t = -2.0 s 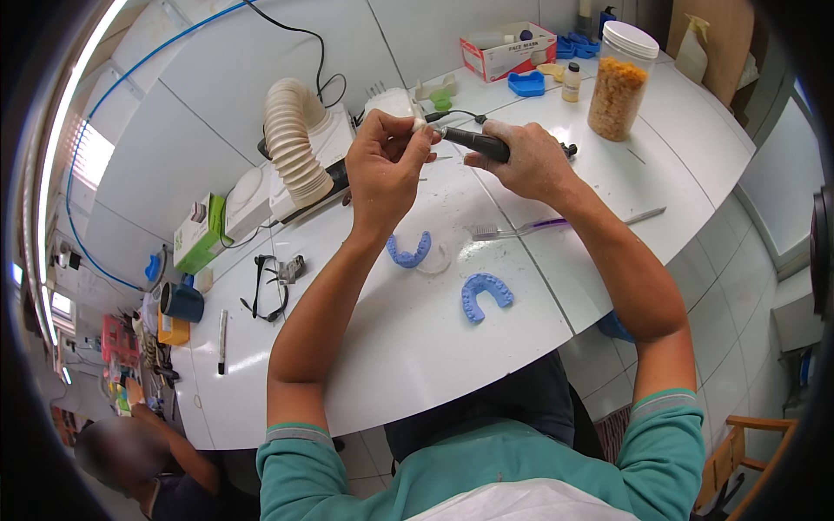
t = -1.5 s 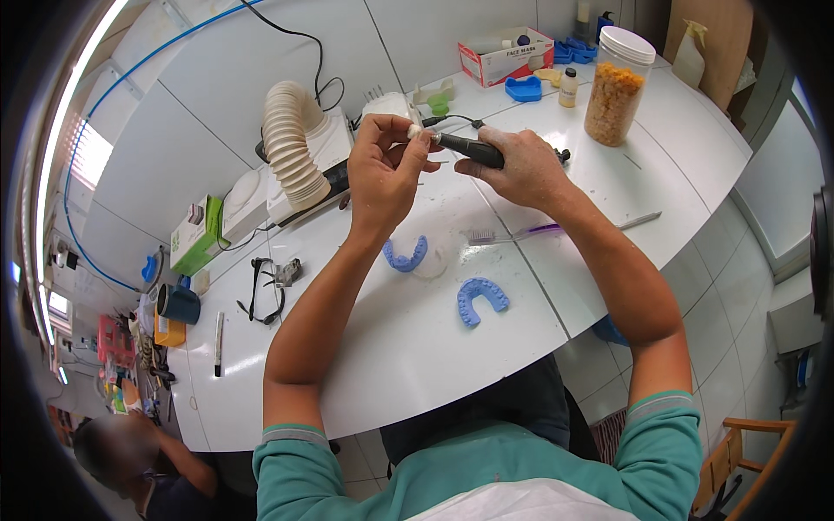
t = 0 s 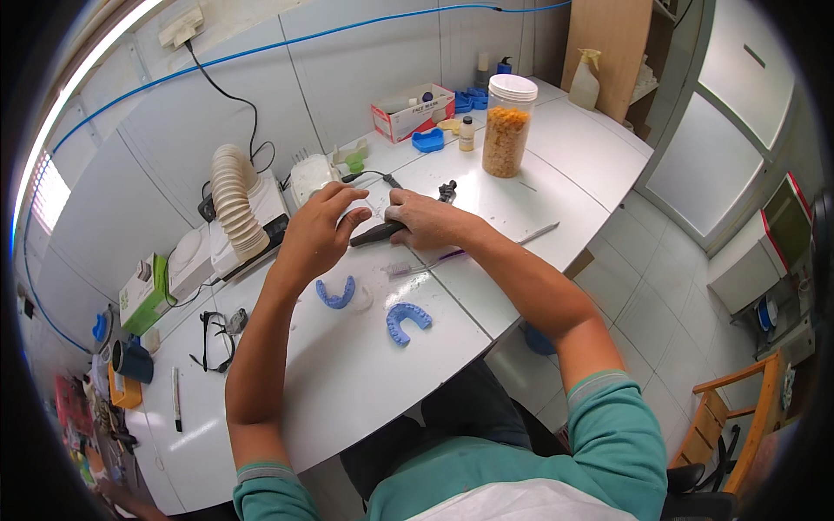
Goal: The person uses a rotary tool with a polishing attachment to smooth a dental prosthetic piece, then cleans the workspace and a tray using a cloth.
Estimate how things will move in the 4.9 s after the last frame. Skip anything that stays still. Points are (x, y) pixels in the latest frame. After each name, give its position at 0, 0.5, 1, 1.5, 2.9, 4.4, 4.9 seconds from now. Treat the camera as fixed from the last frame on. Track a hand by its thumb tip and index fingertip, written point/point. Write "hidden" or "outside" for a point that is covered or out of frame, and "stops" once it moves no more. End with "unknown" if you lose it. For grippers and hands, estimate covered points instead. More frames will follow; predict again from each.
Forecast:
black rotary handpiece with polishing wheel: (379, 233) (393, 229) (393, 229) (393, 229) (398, 243) (388, 246) (385, 246)
clear dental retainer: (361, 297) (361, 297) (361, 297) (361, 297) (328, 251) (328, 259) (323, 256)
left hand: (364, 212)/(363, 194) (460, 399)/(439, 376) outside/(497, 495) (452, 430)/(441, 382) (337, 272)/(336, 271) (332, 262)/(338, 271) (327, 259)/(335, 269)
right hand: (394, 244)/(391, 225) (449, 389)/(476, 382) (488, 514)/(502, 492) (521, 442)/(488, 415) (403, 254)/(387, 231) (391, 260)/(374, 233) (389, 260)/(371, 231)

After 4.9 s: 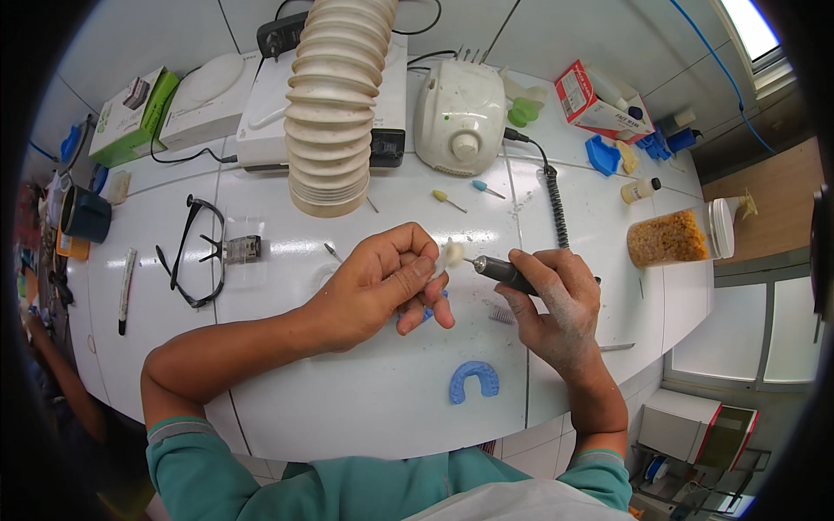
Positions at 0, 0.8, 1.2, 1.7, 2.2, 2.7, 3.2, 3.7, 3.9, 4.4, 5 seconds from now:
clear dental retainer: (439, 264) (438, 258) (434, 269) (436, 267) (440, 263) (444, 255) (462, 257) (455, 259) stops
left hand: (434, 259)/(433, 273) (434, 254)/(434, 272) (432, 253)/(435, 269) (432, 253)/(435, 269) (436, 258)/(434, 272) (437, 263)/(434, 272) (437, 279)/(432, 274) (431, 277)/(423, 275) stops
right hand: (497, 292)/(511, 255) (496, 298)/(506, 266) (498, 297)/(504, 266) (498, 296)/(507, 261) (501, 291)/(512, 256) (502, 289)/(514, 256) (510, 293)/(520, 260) (516, 289)/(529, 255) (511, 293)/(523, 260) stops

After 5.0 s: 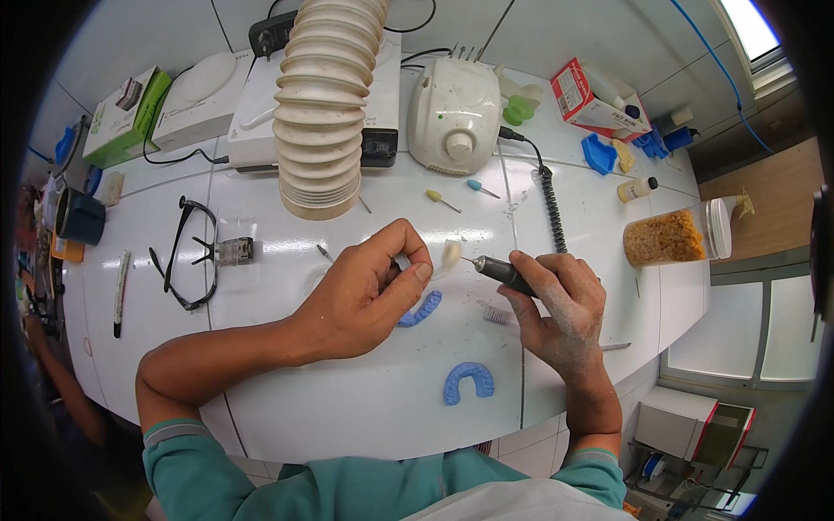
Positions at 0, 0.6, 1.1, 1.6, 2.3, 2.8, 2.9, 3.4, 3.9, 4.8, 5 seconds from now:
black rotary handpiece with polishing wheel: (506, 272) (505, 270) (510, 267) (499, 280) (525, 268) (532, 269) (532, 269) (513, 278) (505, 279) (501, 282) (500, 284)
clear dental retainer: (446, 264) (447, 264) (447, 265) (447, 257) (416, 265) (421, 254) (426, 247) (437, 262) (436, 266) stops
left hand: (424, 274)/(418, 277) (425, 276)/(419, 279) (425, 275)/(418, 279) (423, 273)/(417, 276) (421, 284)/(415, 270) (434, 283)/(437, 243) (435, 278)/(444, 228) (437, 291)/(436, 245) (439, 294)/(433, 251) stops
right hand: (502, 292)/(513, 257) (502, 290)/(512, 254) (505, 285)/(517, 252) (497, 297)/(507, 264) (512, 285)/(528, 249) (514, 286)/(530, 250) (514, 286)/(530, 251) (503, 295)/(514, 258) (496, 297)/(506, 261) stops

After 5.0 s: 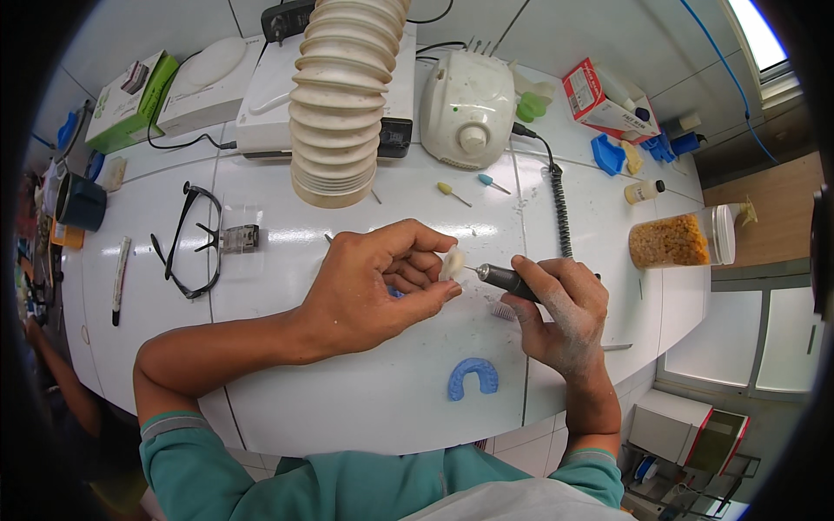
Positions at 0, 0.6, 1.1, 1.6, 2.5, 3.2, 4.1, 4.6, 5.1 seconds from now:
black rotary handpiece with polishing wheel: (508, 280) (523, 271) (524, 272) (521, 271) (521, 273) (523, 273) (518, 276) (515, 280) (515, 284)
left hand: (449, 293)/(447, 247) (447, 287)/(447, 247) (448, 285)/(447, 245) (449, 275)/(455, 248) (452, 280)/(462, 252) (445, 293)/(458, 228) (453, 302)/(454, 241) stops

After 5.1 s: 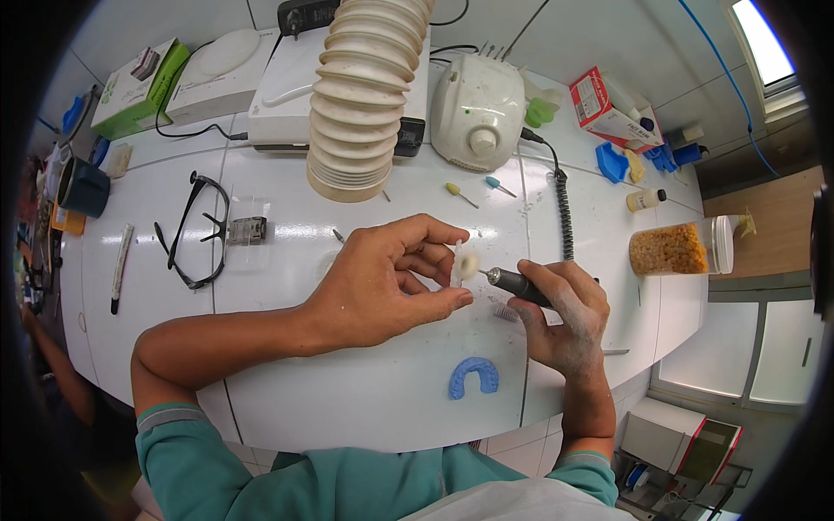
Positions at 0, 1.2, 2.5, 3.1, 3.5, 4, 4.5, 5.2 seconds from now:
black rotary handpiece with polishing wheel: (519, 285) (502, 177) (521, 293) (528, 304) (530, 308) (535, 298) (529, 301) (526, 306)
clear dental retainer: (457, 266) (474, 309) (462, 290) (466, 289) (468, 297) stops
left hand: (462, 302)/(463, 242) (466, 350)/(484, 288) (464, 333)/(467, 267) (464, 334)/(470, 266) (467, 329)/(481, 265) (457, 329)/(482, 272) stops
right hand: (508, 301)/(520, 265) (489, 169)/(494, 140) (495, 300)/(522, 293) (499, 312)/(529, 298) (505, 317)/(532, 302) (507, 306)/(535, 296) (500, 313)/(532, 299) (498, 320)/(530, 302)

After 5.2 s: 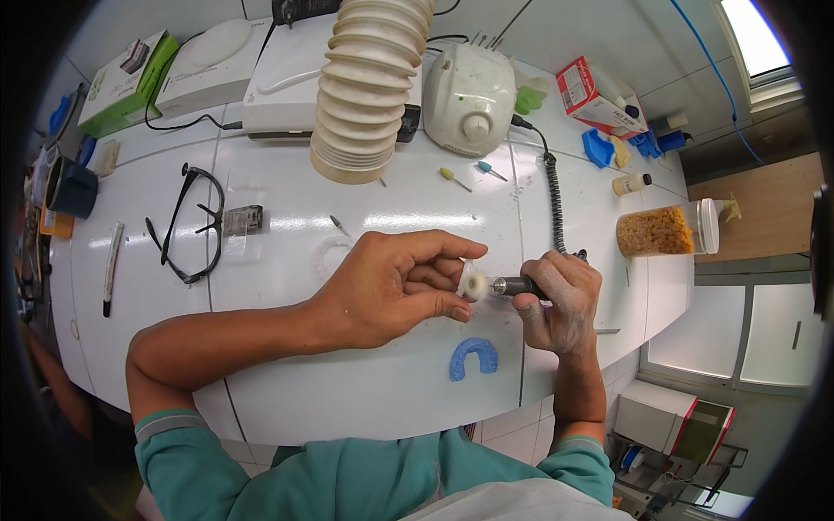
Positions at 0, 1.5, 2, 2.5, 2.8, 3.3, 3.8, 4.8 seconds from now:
black rotary handpiece with polishing wheel: (521, 285) (522, 286) (523, 287) (522, 292) (524, 294) (526, 281) (526, 282) (556, 298)
left hand: (457, 308)/(479, 252) (459, 309)/(475, 245) (460, 315)/(485, 258) (464, 322)/(484, 258) (464, 324)/(485, 260) (464, 326)/(488, 263) (464, 332)/(486, 264) (458, 315)/(483, 252)
right hand: (496, 300)/(524, 282) (494, 301)/(528, 283) (495, 303)/(527, 281) (496, 307)/(528, 282) (496, 307)/(529, 282) (498, 299)/(529, 277) (498, 297)/(532, 277) (494, 302)/(528, 263)

